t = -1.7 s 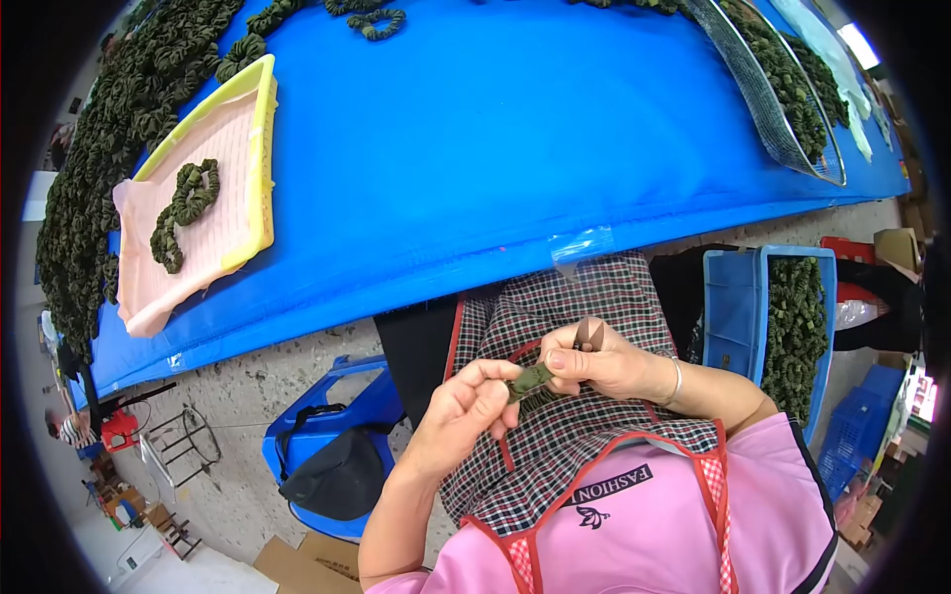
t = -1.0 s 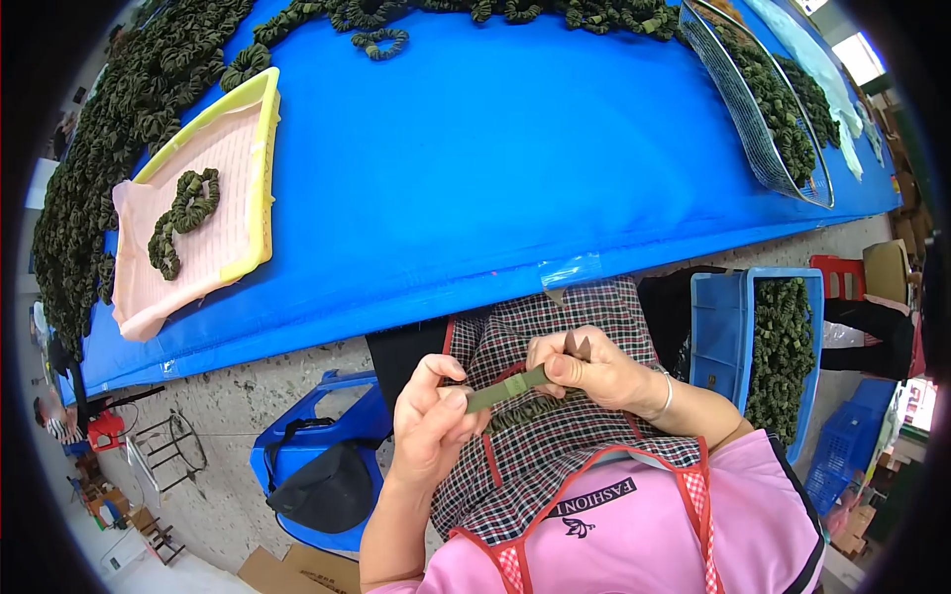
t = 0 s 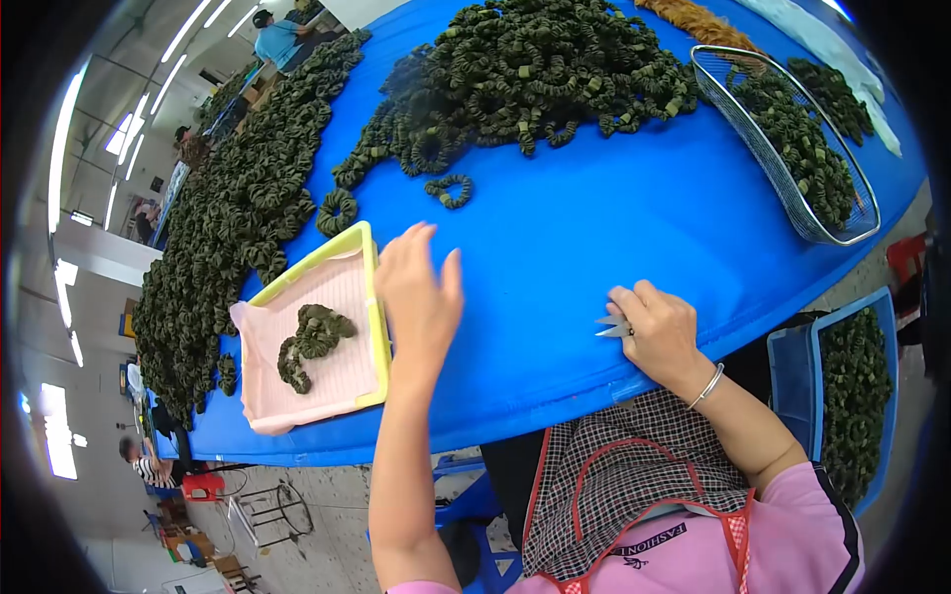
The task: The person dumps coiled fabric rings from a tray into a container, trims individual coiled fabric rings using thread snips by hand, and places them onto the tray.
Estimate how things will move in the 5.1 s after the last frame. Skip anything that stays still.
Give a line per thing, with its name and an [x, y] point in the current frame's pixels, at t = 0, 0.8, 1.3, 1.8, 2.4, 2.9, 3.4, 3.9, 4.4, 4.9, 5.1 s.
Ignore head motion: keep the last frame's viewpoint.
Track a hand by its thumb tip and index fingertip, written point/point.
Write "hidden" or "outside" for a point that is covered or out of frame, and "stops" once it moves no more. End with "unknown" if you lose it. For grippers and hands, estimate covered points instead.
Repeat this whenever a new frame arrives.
metal thread snips: [617, 327] [626, 376] [632, 412] [632, 434] [627, 445] [597, 506] [624, 464] [598, 454] [632, 446] [623, 461] [624, 448]
green coiled fabric ring: [337, 324] [355, 302] stops
green coiled fabric ring: [452, 190] [574, 413] [577, 447] [580, 473] [573, 489] [548, 450] [524, 443] [568, 483] [582, 487] [576, 487] [583, 472]
left hand: [445, 255]/[423, 228] [553, 402]/[543, 391] [549, 457]/[548, 445] [544, 481]/[551, 468] [596, 487]/[572, 475] [553, 470]/[563, 463] [554, 463]/[533, 455] [584, 481]/[570, 463] [584, 494]/[583, 480] [577, 494]/[573, 481] [576, 491]/[565, 462]
right hand: [619, 307]/[621, 293] [570, 412]/[571, 393] [594, 427]/[593, 442] [598, 453]/[614, 472] [594, 462]/[604, 478] [569, 488]/[570, 468] [578, 482]/[584, 447] [570, 477]/[605, 473] [603, 471]/[624, 480] [606, 487]/[613, 476] [602, 471]/[602, 469]

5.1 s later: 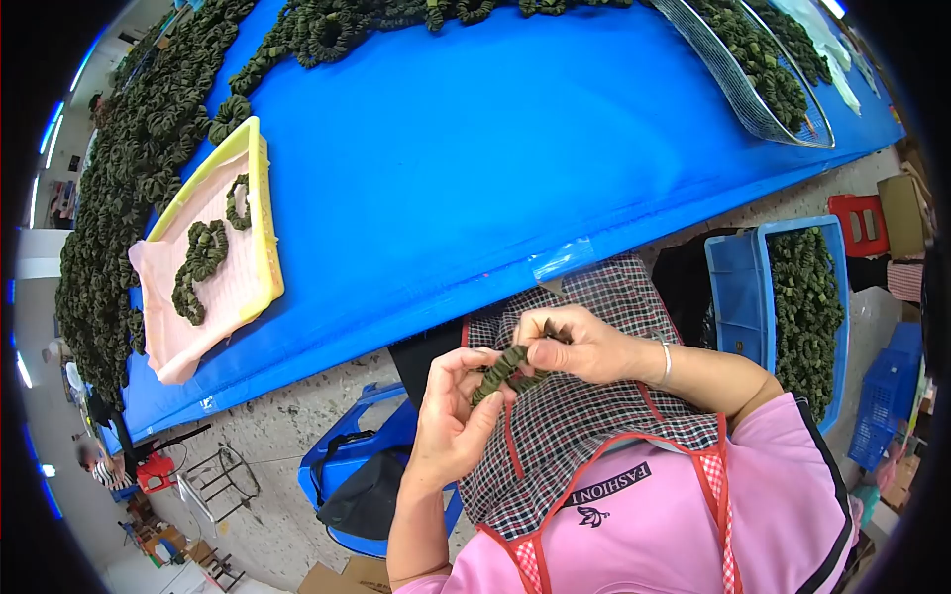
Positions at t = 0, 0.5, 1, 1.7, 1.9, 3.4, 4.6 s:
metal thread snips: [557, 333] [558, 343] [560, 354] [573, 352] [571, 352] hidden hidden
green coiled fabric ring: [508, 373] [521, 390] [535, 390] [529, 384] [546, 380] [511, 437] [650, 326]
left hand: [502, 395]/[483, 356] [514, 405]/[491, 396] [509, 390]/[494, 371] [478, 372]/[478, 367] [515, 381]/[519, 382] [446, 420]/[464, 433] [613, 331]/[620, 343]
right hand: [532, 362]/[532, 363] [519, 405]/[516, 390] [524, 398]/[523, 392] [542, 389]/[533, 368] [545, 391]/[537, 371] [527, 442]/[518, 431] [678, 327]/[668, 309]

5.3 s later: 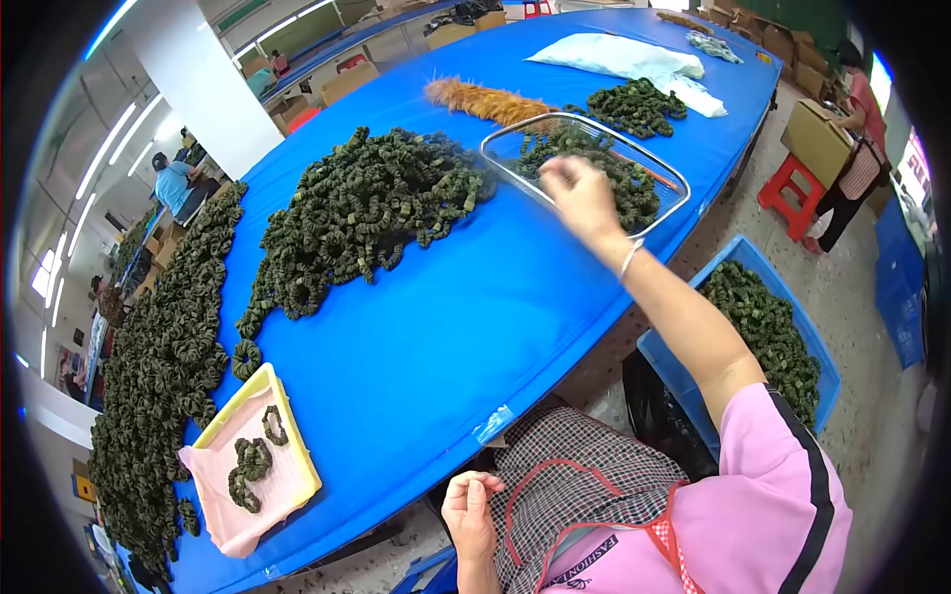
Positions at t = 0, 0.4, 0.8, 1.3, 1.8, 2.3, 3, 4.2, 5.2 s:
metal thread snips: hidden [468, 177] [456, 406] [462, 420] [471, 449] [470, 447] [470, 446] [483, 475] [468, 458]
green coiled fabric ring: hidden [451, 193] [461, 441] [473, 472] [471, 495] [476, 495] [477, 498] [468, 506] [486, 490]
left hand: [475, 481]/[483, 477] [443, 462]/[450, 461] [427, 425]/[416, 418] [438, 462]/[437, 457] [458, 475]/[451, 468] [447, 481]/[449, 479] [454, 487]/[457, 484] [455, 510]/[455, 505] [449, 491]/[455, 492]
right hand: [547, 178]/[551, 170] [453, 193]/[464, 196] [446, 425]/[442, 425] [448, 446]/[446, 442] [453, 462]/[455, 456] [450, 463]/[452, 454] [449, 462]/[455, 452] [474, 484]/[454, 475] [452, 473]/[462, 472]

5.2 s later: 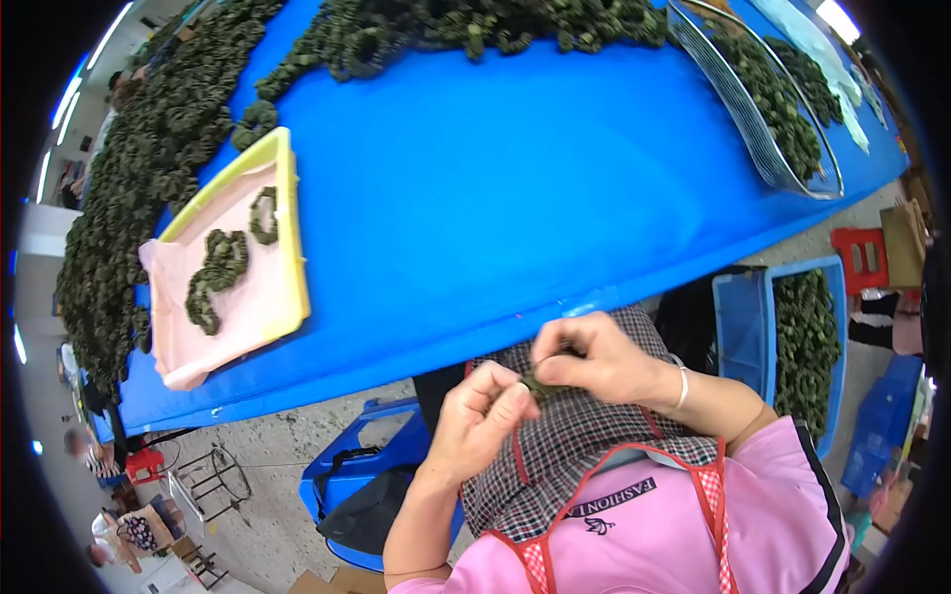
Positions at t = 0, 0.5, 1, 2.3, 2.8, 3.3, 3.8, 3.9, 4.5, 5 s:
metal thread snips: [572, 350] [583, 248] [511, 50] [571, 293] [575, 316] [588, 301] [596, 305] [578, 328] [591, 368] [608, 327]
green coiled fabric ring: [538, 385] [247, 282] [261, 294] stops
green coiled fabric ring: hidden hidden [521, 25] [550, 332] [545, 340] [534, 357] [538, 318] [513, 317] [553, 347] [563, 349]
left hand: [522, 389]/[524, 390] [237, 309]/[231, 302] [414, 285]/[398, 265] [524, 338]/[500, 309] [507, 341]/[495, 334] [477, 342]/[486, 325] [493, 348]/[480, 331] [506, 350]/[501, 337] [525, 376]/[515, 353] [511, 373]/[492, 363]
right hand: [543, 367]/[551, 367] [542, 254]/[536, 244] [519, 63]/[527, 57] [538, 316]/[540, 316] [535, 339]/[532, 334] [542, 330]/[537, 333] [543, 323]/[547, 314] [536, 338]/[535, 330] [574, 347]/[581, 324] [566, 325]/[566, 323]

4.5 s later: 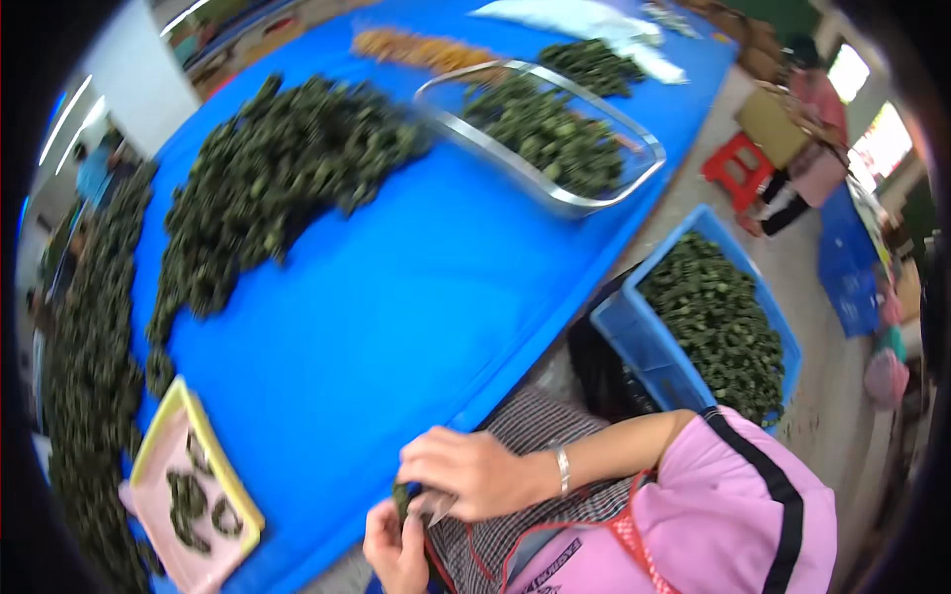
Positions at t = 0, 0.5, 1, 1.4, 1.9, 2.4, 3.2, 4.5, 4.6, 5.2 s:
metal thread snips: [437, 505] [439, 468] [441, 433] [439, 444] [436, 456] [416, 471] [397, 304] [388, 445] [393, 452] [417, 449]
green coiled fabric ring: [407, 499] [422, 495] [464, 471] [460, 497] [463, 494] [444, 490] [182, 499] stops
green coiled fabric ring: hidden hidden hidden hidden hidden hidden hidden [369, 498] [373, 502] [394, 505]
left hand: [417, 517]/[401, 505] [389, 527]/[377, 523] [416, 508]/[415, 493] [428, 517]/[423, 518] [408, 536]/[407, 518] [389, 527]/[370, 506] [259, 511]/[245, 507] [359, 514]/[338, 503] [363, 519]/[341, 508] [380, 536]/[372, 512]
right hand: [416, 497]/[412, 479] [406, 482]/[410, 478] [414, 458]/[424, 457] [420, 521]/[431, 507] [420, 473]/[428, 484] [398, 483]/[407, 496] [374, 312]/[376, 306] [363, 472]/[364, 474] [368, 481]/[368, 481] [391, 487]/[387, 484]

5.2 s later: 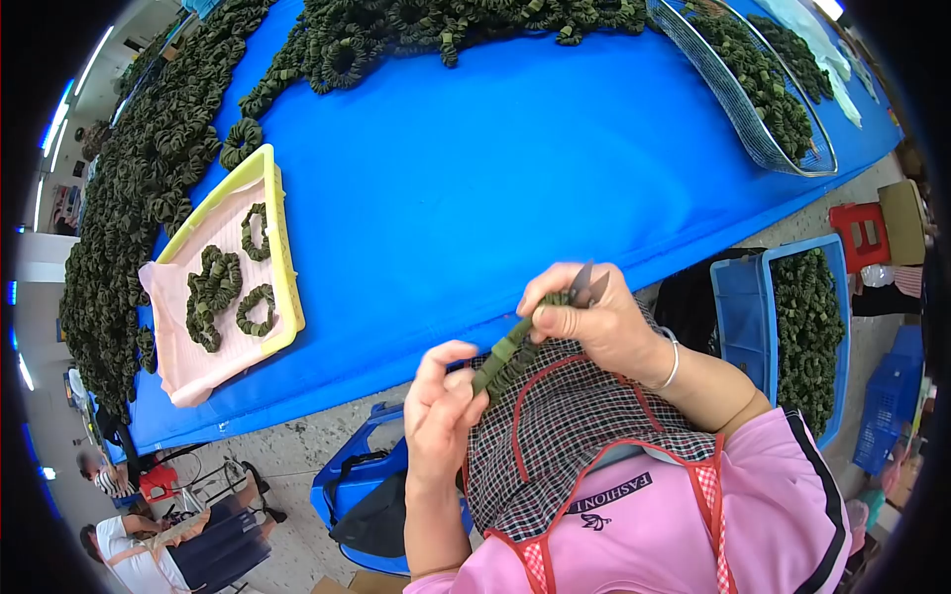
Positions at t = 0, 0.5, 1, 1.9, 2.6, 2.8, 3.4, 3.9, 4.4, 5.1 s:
metal thread snips: [585, 290] [561, 313] [554, 324] [559, 329] [551, 350] [564, 353] [569, 322] [586, 314] [550, 335] [554, 346]
green coiled fabric ring: [513, 350] [519, 364] [515, 385] [507, 396] [527, 382] [500, 395] [534, 382] [548, 392] [503, 383] [486, 386]
left hand: [470, 385]/[469, 351] [480, 367]/[500, 371] [479, 371]/[500, 385] [491, 399]/[486, 388] [500, 379]/[490, 375] [480, 377]/[469, 373] [491, 374]/[490, 365] [521, 404]/[528, 402] [472, 383]/[491, 384] [416, 406]/[451, 401]
right hand: [531, 324]/[522, 320] [517, 341]/[507, 340] [513, 353]/[508, 356] [523, 369]/[518, 364] [511, 392]/[502, 376] [522, 397]/[514, 384] [536, 333]/[517, 347] [546, 316]/[532, 335] [516, 328]/[496, 336] [514, 371]/[501, 368]

